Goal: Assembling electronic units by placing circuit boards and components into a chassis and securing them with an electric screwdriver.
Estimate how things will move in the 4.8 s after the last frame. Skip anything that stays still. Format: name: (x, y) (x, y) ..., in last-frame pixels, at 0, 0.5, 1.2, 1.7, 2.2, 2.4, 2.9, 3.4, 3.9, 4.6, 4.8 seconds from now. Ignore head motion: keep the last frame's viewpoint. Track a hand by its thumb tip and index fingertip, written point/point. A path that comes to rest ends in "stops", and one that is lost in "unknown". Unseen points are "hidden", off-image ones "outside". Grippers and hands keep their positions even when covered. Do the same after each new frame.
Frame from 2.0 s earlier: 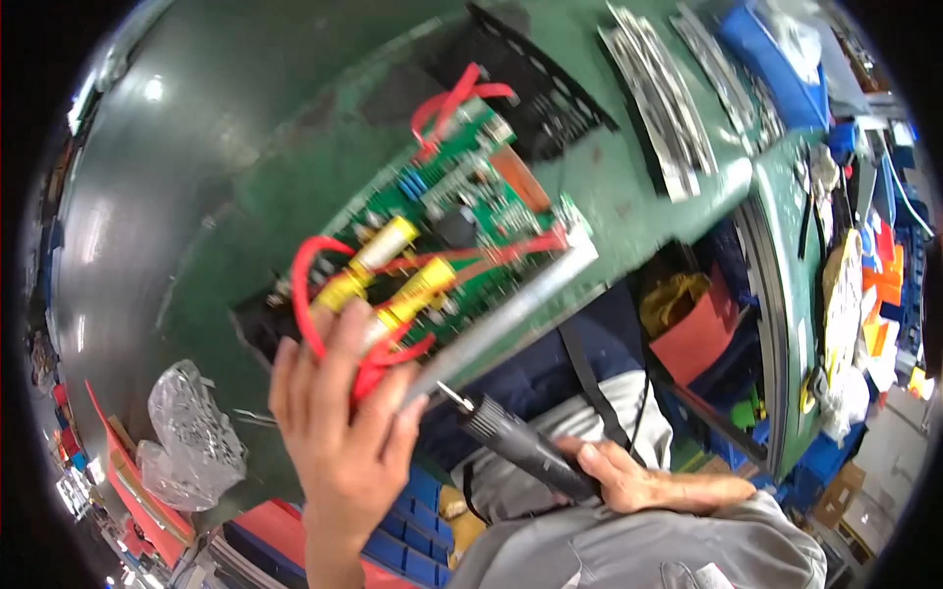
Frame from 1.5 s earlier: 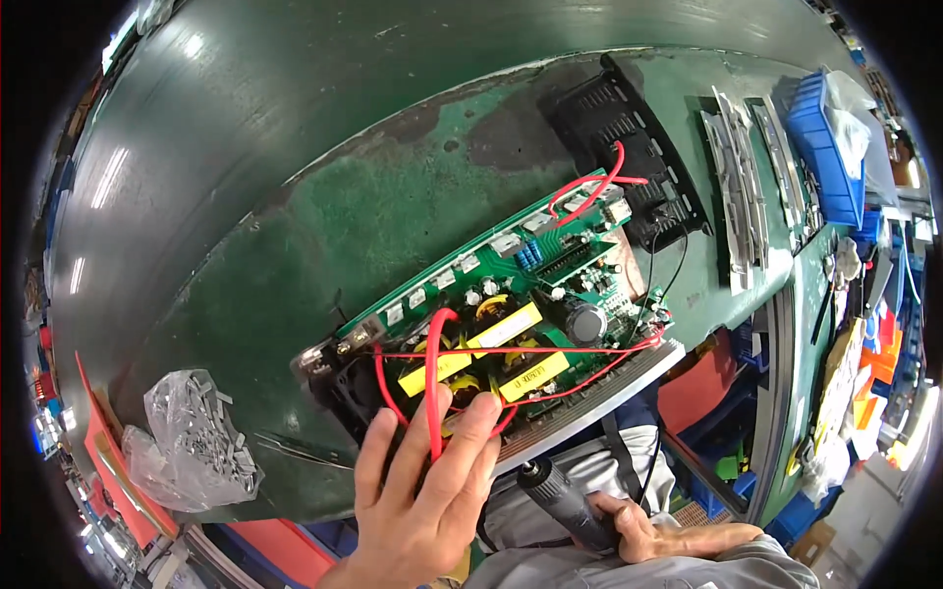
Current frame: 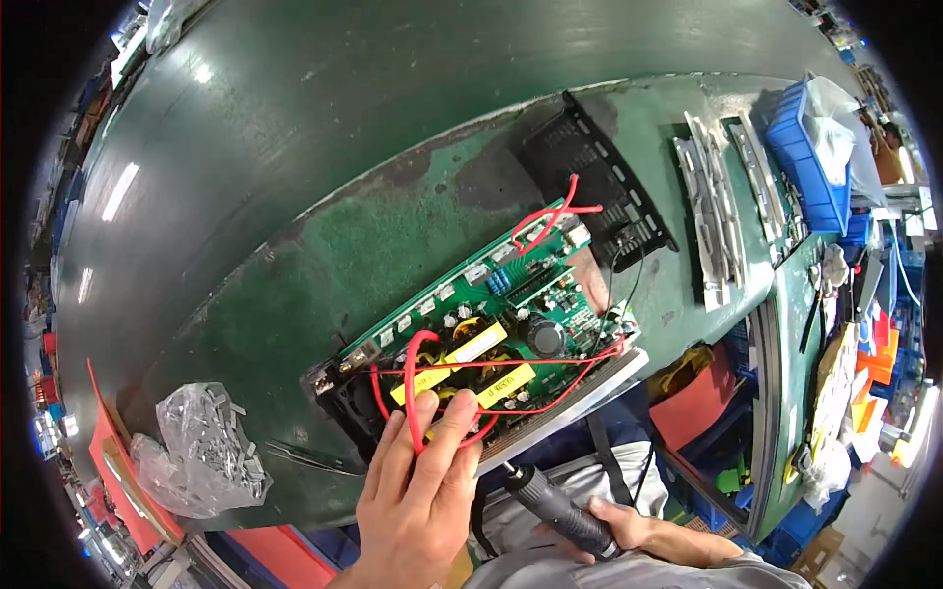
green circuit board assembly with red wires: (479, 342) (494, 338) (523, 344) (523, 344) (523, 344) (523, 344) (523, 344) (523, 344) (523, 344) (504, 361) (515, 359)
black electric screwdriver: (560, 511) (720, 298) (692, 223) stops
blue chassis with electronics: hidden outside outside outside outside outside (784, 15) (817, 146) (825, 143) stops
left hand: (462, 474)/(464, 448) (541, 426)/(534, 420) (476, 266)/(434, 188) (410, 149)/(388, 105) (387, 159)/(371, 110) (374, 154)/(367, 116) (356, 127)/(351, 112) (352, 134)/(347, 124) (442, 199)/(444, 189) (369, 455)/(423, 428) (400, 432)/(416, 424)
right hand: (589, 500)/(534, 531) (701, 379)/(702, 329) (706, 241)/(724, 188) (657, 10)/(663, 12) outside outside (804, 60)/(803, 64) (829, 176)/(823, 189) (862, 197)/(858, 183) (748, 365)/(750, 349) (675, 405)/(675, 393)

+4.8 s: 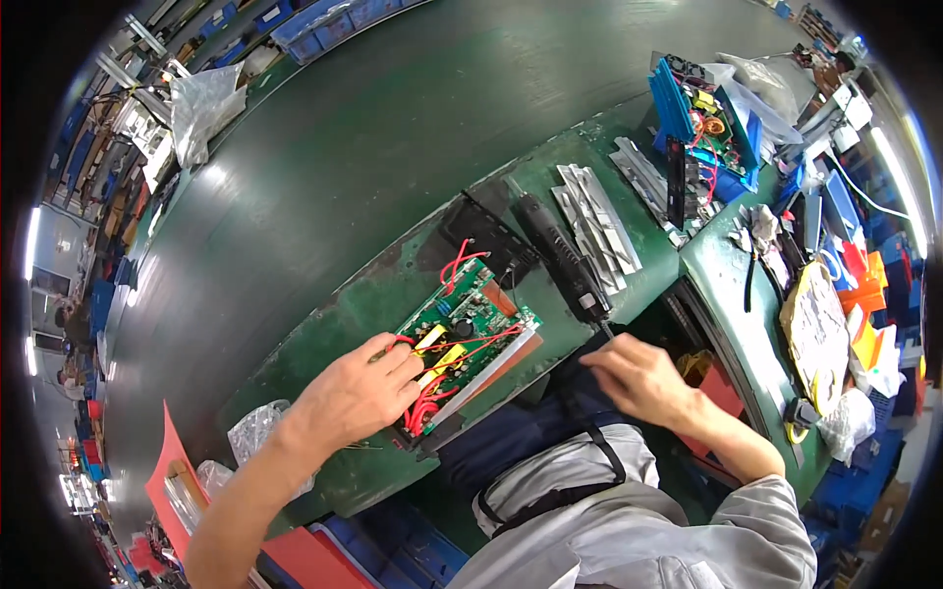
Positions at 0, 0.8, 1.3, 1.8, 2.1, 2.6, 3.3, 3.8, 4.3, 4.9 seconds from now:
green circuit board assembly with red wires: (457, 350) (511, 297) (516, 320) (469, 344) (465, 340) (467, 339) (471, 342) (484, 331) (477, 329) (474, 329)
black vented end panel: (486, 240) (486, 240) (395, 275) (352, 372) (351, 378) (356, 382) (413, 436) stops
left hand: (392, 392)/(400, 387) (575, 346)/(565, 329) (405, 270)/(381, 259) (360, 376)/(330, 371) (364, 376)/(334, 378) (359, 376)/(334, 376) (401, 361)/(392, 356) (460, 369)/(436, 300) (484, 349)/(441, 275) (466, 340)/(445, 280)
right hand: (597, 375)/(586, 363) (609, 357)/(580, 339) (583, 357)/(581, 338) (538, 292)/(527, 270) (526, 271)/(524, 242) (531, 293)/(535, 253) (547, 287)/(535, 255) (559, 355)/(538, 348) (542, 324)/(521, 305) (551, 356)/(526, 351)

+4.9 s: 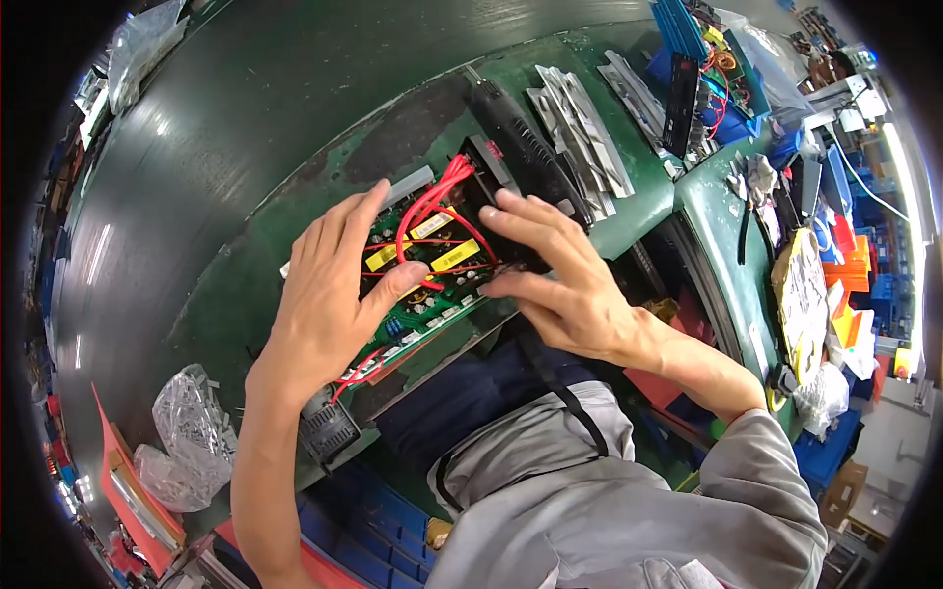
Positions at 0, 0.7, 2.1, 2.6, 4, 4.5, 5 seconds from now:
black vented end panel: (324, 417) (324, 417) (324, 417) (280, 393) (273, 330) (270, 322) (267, 331)
left hand: (408, 270)/(381, 189) (419, 266)/(377, 186) (384, 270)/(379, 189) (345, 405)/(309, 368) (294, 353)/(265, 325) (289, 362)/(286, 344) (279, 383)/(272, 367)
right hand: (523, 294)/(490, 287) (511, 290)/(483, 296) (441, 354)/(405, 348) (393, 381)/(378, 363) (375, 367)/(345, 359) (378, 359)/(359, 362) (485, 208)/(441, 183)

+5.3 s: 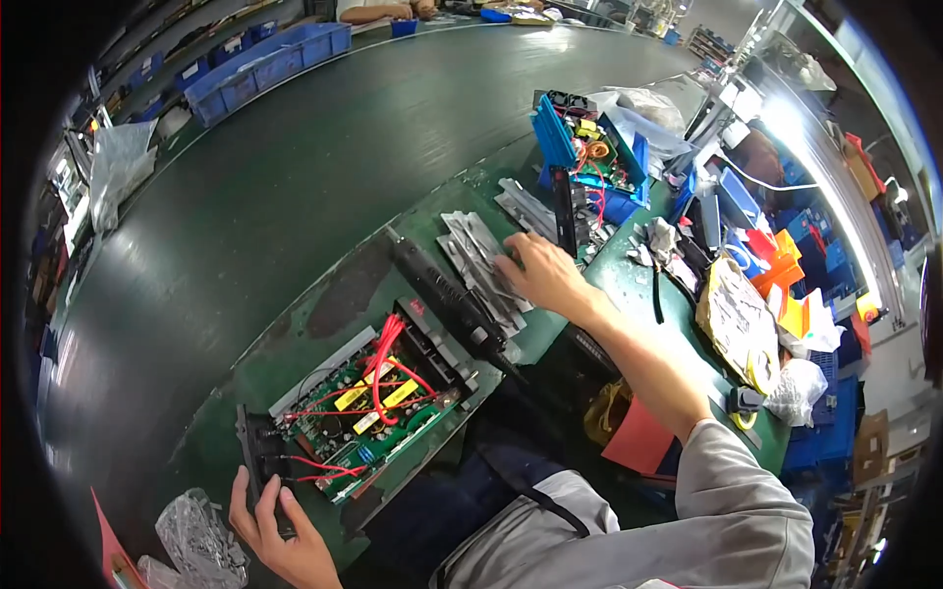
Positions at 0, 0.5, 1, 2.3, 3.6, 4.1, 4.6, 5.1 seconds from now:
aluminium heat sink bar: (501, 265) (498, 234) (424, 421) (442, 472) (425, 456) (417, 458) (381, 493) (382, 503)
left hand: (276, 501)/(267, 487) (311, 493)/(306, 481) (410, 466)/(371, 421) (418, 485)/(419, 477) (406, 478)/(401, 460) (402, 494)/(388, 465) (371, 523)/(357, 505) (372, 545)/(350, 515)
right hand: (496, 263)/(508, 248) (505, 233)/(510, 221) (464, 424)/(449, 305) (477, 457)/(457, 446) (464, 446)/(437, 430) (465, 440)/(436, 425) (415, 480)/(386, 470) (414, 481)/(389, 475)

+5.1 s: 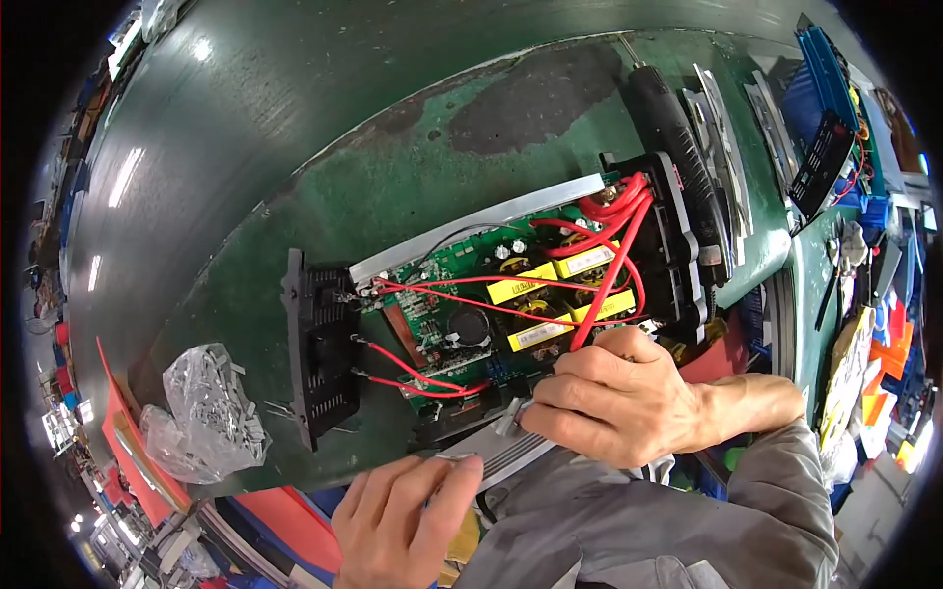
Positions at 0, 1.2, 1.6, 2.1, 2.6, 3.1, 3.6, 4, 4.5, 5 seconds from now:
black electric screwdriver: (685, 165) (685, 165) (685, 165) (685, 165) (685, 165) (685, 165) (685, 165) (681, 165) (678, 166) (700, 257)
aluminium heat sink bar: (501, 446) (476, 425) (483, 423) (495, 417) (496, 416) (520, 418) (584, 382) (581, 386) stops
left hand: (458, 487)/(458, 468) (435, 448)/(422, 427) (435, 444)/(434, 415) (441, 441)/(442, 408) (433, 429)/(442, 408) (453, 445)/(459, 427) (557, 411)/(560, 373) (547, 415)/(559, 376) (526, 428)/(549, 381) (537, 419)/(552, 372)
right hand: (551, 421)/(527, 412) (533, 434)/(499, 411) (481, 410)/(461, 379) (547, 407)/(531, 401) (527, 389)/(504, 368) (571, 409)/(564, 379) (738, 310)/(756, 296) (702, 279)/(733, 224) (699, 270)/(726, 185) (710, 347)/(739, 283)

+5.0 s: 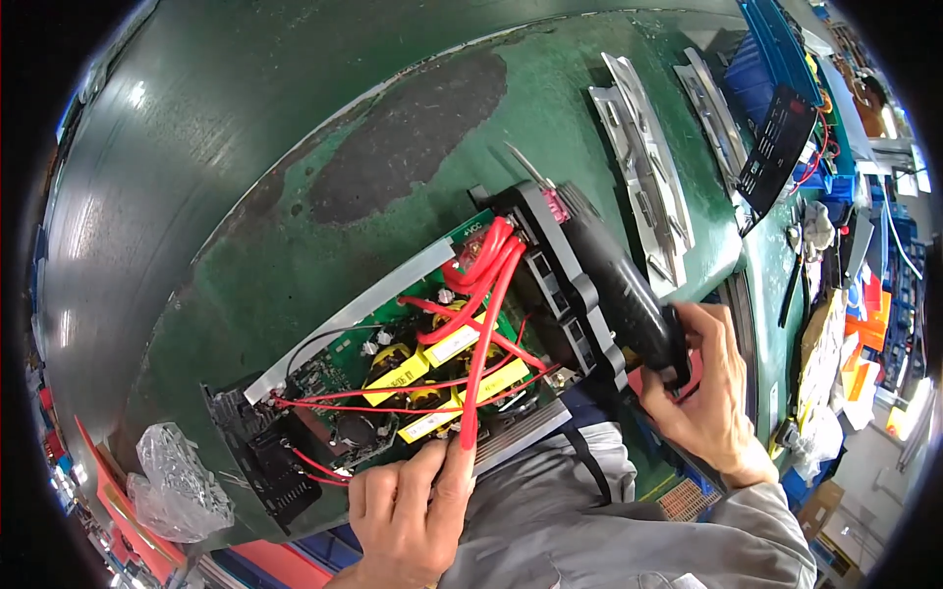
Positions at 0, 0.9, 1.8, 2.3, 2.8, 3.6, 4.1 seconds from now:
green circuit board assembly with red wires: (410, 365) (401, 343) (409, 352) (412, 352) (412, 369) (422, 380) (408, 361)
black electric screwdriver: (622, 287) (680, 464) (543, 488) (534, 489) (535, 494) (560, 484) (570, 473)
aluminium heat sink bar: (491, 449) (461, 428) (461, 427) (459, 427) (470, 428) (465, 446) (465, 446)
black vented end panel: (262, 456) (262, 456) (262, 456) (262, 456) (262, 456) (262, 456) (284, 401)
left hand: (454, 480)/(455, 440) (434, 444)/(434, 424) (445, 440)/(445, 424) (439, 443)/(440, 426) (448, 444)/(450, 429) (446, 454)/(445, 437) (325, 332)/(310, 289)
right hand: (648, 377)/(675, 306) (598, 545)/(599, 505) (581, 515)/(547, 474) (562, 515)/(544, 478) (562, 509)/(534, 474) (587, 492)/(553, 466) (606, 486)/(561, 457)

